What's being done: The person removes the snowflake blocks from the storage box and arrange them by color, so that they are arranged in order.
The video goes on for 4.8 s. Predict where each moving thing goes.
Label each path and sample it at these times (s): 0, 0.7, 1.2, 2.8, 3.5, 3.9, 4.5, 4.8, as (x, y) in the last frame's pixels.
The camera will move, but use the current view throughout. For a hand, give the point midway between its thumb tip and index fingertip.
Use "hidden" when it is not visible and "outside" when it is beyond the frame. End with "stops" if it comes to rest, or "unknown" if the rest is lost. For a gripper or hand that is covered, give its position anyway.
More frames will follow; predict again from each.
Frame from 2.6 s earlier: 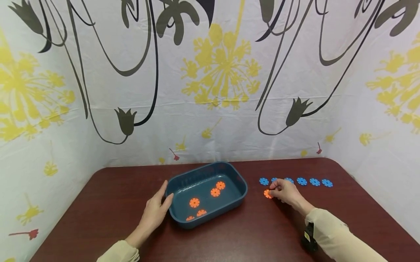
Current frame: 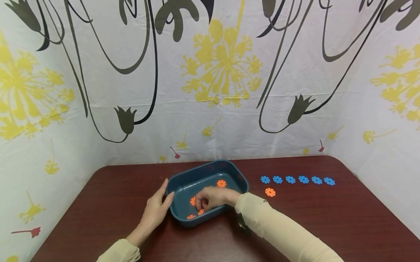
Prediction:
orange snowflake block: (201, 212) (201, 212) (202, 211) (227, 181) (265, 177) (282, 187) (283, 191) (283, 191)
right hand: (205, 212) (206, 212) (207, 212) (232, 179) (271, 176) (287, 185) (289, 190) (289, 190)

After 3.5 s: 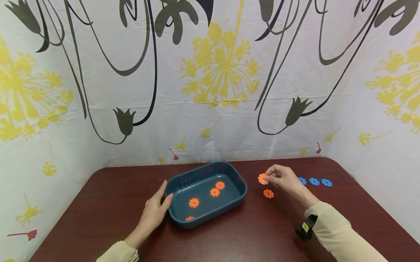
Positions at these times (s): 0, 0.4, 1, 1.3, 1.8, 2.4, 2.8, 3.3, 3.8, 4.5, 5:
orange snowflake block: (263, 178) (280, 188) (281, 192) stops
right hand: (269, 177) (285, 186) (287, 191) (287, 191) (289, 192) (288, 192) (278, 184) (246, 177) (221, 182) (205, 190) (200, 195)

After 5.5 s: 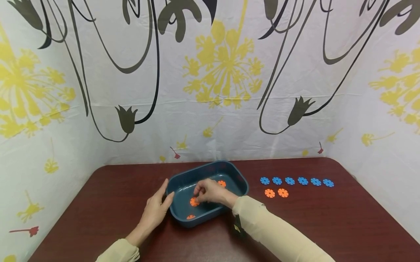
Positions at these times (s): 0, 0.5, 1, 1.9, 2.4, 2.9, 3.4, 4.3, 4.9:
orange snowflake block: (194, 202) (194, 202) (194, 201) (195, 201) (194, 202) (199, 195) (213, 183) (267, 177) (290, 186)
right hand: (199, 199) (199, 201) (199, 202) (199, 202) (199, 201) (204, 193) (218, 182) (273, 176) (295, 185)

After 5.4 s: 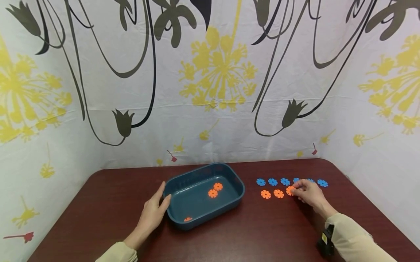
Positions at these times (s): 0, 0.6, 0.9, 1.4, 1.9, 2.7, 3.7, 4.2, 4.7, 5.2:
right hand: (296, 190) (298, 192) (299, 193) (299, 193) (292, 187) (235, 174) (222, 186) stops

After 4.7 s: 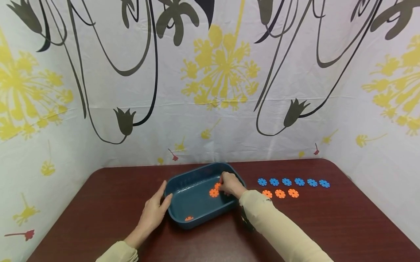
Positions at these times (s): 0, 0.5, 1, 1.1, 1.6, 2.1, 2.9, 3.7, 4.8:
orange snowflake block: (217, 186) (217, 186) (217, 186) (217, 186) (215, 182) (223, 174) (277, 178) (306, 191) (306, 194)
right hand: (223, 187) (223, 187) (223, 186) (223, 187) (220, 180) (228, 173) (283, 176) (312, 191) (314, 194)

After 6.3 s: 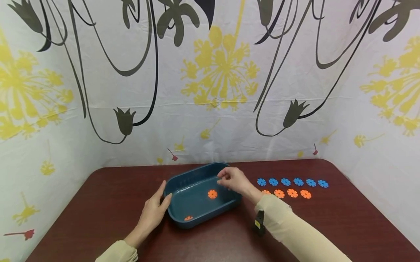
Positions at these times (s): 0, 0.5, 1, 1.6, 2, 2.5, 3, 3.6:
orange snowflake block: (213, 194) (210, 194) (211, 194) (212, 192) (230, 183) (260, 182) (277, 183) (308, 184)
right hand: (222, 180) (214, 193) (215, 195) (217, 190) (234, 180) (265, 179) (283, 180) (314, 182)

